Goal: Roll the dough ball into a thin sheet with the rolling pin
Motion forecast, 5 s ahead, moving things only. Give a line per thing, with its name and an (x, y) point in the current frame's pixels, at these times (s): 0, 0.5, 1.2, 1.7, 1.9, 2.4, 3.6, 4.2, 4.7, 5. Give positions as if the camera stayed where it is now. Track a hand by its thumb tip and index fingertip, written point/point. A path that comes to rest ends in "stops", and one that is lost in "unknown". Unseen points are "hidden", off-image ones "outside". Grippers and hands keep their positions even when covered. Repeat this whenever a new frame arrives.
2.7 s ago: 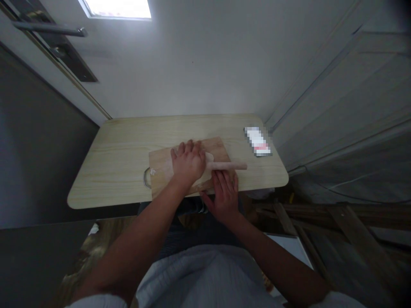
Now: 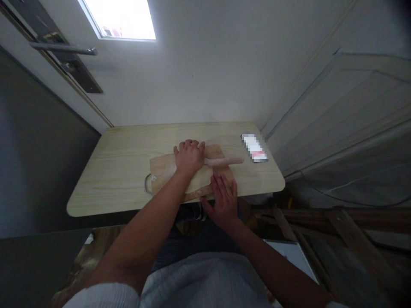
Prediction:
wooden rolling pin: (209, 162) (209, 157) (211, 176) (209, 173) (209, 168) (210, 182) (211, 165) (211, 183) (212, 187) (213, 175)
pale flattened dough: (196, 176) (196, 176) (203, 167) (204, 177) (198, 181) (197, 171) (196, 180) (195, 169) (195, 172) (196, 163)
left hand: (203, 144)/(199, 145) (200, 134)/(197, 137) (205, 169)/(202, 159) (204, 162)/(199, 152) (204, 157)/(201, 149) (205, 180)/(197, 163) (207, 152)/(202, 143) (211, 196)/(199, 171) (209, 206)/(199, 180) (212, 190)/(202, 167)
right hand: (202, 198)/(211, 178) (203, 198)/(211, 178) (202, 198)/(212, 180) (222, 202)/(229, 186) (219, 202)/(224, 186) (221, 223)/(218, 209) (219, 217)/(217, 208) (216, 224)/(212, 218) (222, 221)/(219, 214) (223, 224)/(220, 217)

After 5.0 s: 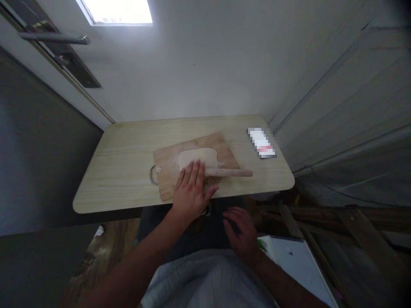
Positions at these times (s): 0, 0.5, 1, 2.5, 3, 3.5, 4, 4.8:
wooden rolling pin: (217, 172) (217, 161) (218, 152) (221, 171) (219, 156) (216, 160) (204, 129) (177, 136)
pale flattened dough: (199, 160) (207, 164) (201, 168) (208, 183) (202, 176) stops
left hand: (216, 188)/(205, 164) (216, 158)/(207, 145) (217, 140)/(211, 135) (221, 166)/(216, 152) (214, 136)/(210, 138) (215, 166)/(213, 153) (200, 142)/(200, 142) (174, 157)/(174, 152)
right hand: (227, 222)/(224, 216) (229, 196)/(227, 190) (223, 180)/(229, 166) (223, 196)/(231, 180) (224, 196)/(231, 180) (224, 197)/(230, 181) (225, 193)/(230, 180) (199, 163)/(206, 162)

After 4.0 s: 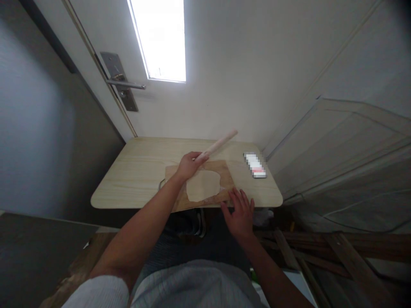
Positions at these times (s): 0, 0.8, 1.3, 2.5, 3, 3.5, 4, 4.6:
wooden rolling pin: (211, 149) (190, 151) (185, 148) (195, 169) (201, 172) (197, 167) (205, 176) (197, 167)
left hand: (207, 157)/(206, 158) (186, 166)/(185, 164) (182, 165)/(181, 162) (191, 167)/(190, 164) (200, 173)/(199, 167) (195, 163)/(192, 157) (208, 183)/(203, 170) (196, 163)/(194, 157)
right hand: (224, 203)/(229, 193) (203, 176)/(209, 176) (205, 176)/(201, 174) (203, 197)/(207, 186) (204, 198)/(207, 186) (204, 199)/(207, 186) (204, 197)/(208, 186) (205, 204)/(206, 191)

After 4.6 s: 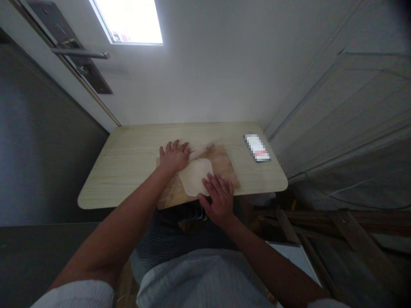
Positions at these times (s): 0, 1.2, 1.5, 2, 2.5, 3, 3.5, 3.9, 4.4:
wooden rolling pin: (191, 156) (200, 171) (194, 160) (192, 162) (192, 155) (198, 156) (206, 159) (204, 158) (208, 152)
pale flattened dough: (195, 176) (200, 179) (200, 179) (203, 173) stops
left hand: (189, 151)/(187, 144) (197, 177)/(195, 172) (188, 169)/(187, 164) (187, 168)/(185, 163) (188, 162)/(186, 157) (196, 162)/(194, 157) (203, 152)/(199, 149) (201, 157)/(196, 155) (198, 160)/(196, 157)
right hand: (201, 196)/(202, 182) (214, 191)/(214, 184) (208, 189)/(206, 183) (219, 170)/(214, 164) (217, 166)/(212, 160) (220, 162)/(218, 155) (233, 169)/(232, 166) (228, 173)/(230, 170) (219, 171)/(218, 167)

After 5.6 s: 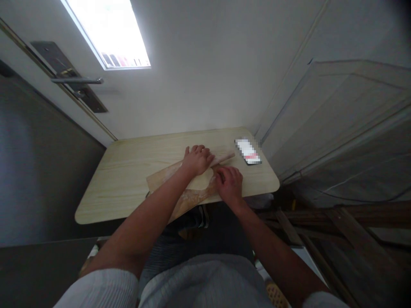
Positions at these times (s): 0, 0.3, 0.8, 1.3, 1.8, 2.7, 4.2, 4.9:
wooden rolling pin: (210, 163) (216, 166) (203, 164) (206, 163) (205, 164) (209, 168) (212, 179) (210, 168)
pale flattened dough: (199, 179) (203, 182) (195, 178) (197, 177) (197, 178) (197, 180) (184, 175) (197, 180)
left hand: (212, 155)/(209, 153) (220, 165)/(212, 163) (208, 161)/(201, 164) (203, 152)/(199, 152) (199, 156)/(197, 151) (203, 163)/(203, 154) (213, 180)/(209, 166) (207, 162)/(206, 153)
right hand: (217, 173)/(216, 172) (220, 177)/(220, 175) (215, 172)/(215, 172) (216, 174)/(216, 173) (216, 174)/(216, 172) (217, 177)/(217, 174) (220, 193)/(221, 186) (221, 192)/(221, 186)

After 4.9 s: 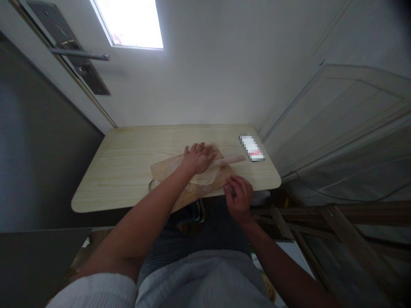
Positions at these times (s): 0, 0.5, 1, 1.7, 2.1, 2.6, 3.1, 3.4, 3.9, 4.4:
wooden rolling pin: (216, 163) (214, 160) (215, 161) (218, 173) (218, 174) (211, 159) (219, 170) (217, 163) (218, 164) (215, 161)
pale flattened dough: (202, 174) (202, 172) (203, 174) (189, 168) (190, 166) (202, 171) (192, 164) (203, 173) stops
left hand: (215, 156)/(213, 147) (211, 147)/(209, 142) (215, 151)/(211, 145) (223, 174)/(218, 159) (223, 179)/(217, 163) (208, 148)/(207, 143) (223, 172)/(217, 158) (218, 157)/(216, 149) (222, 162)/(215, 149) (217, 150)/(212, 142)

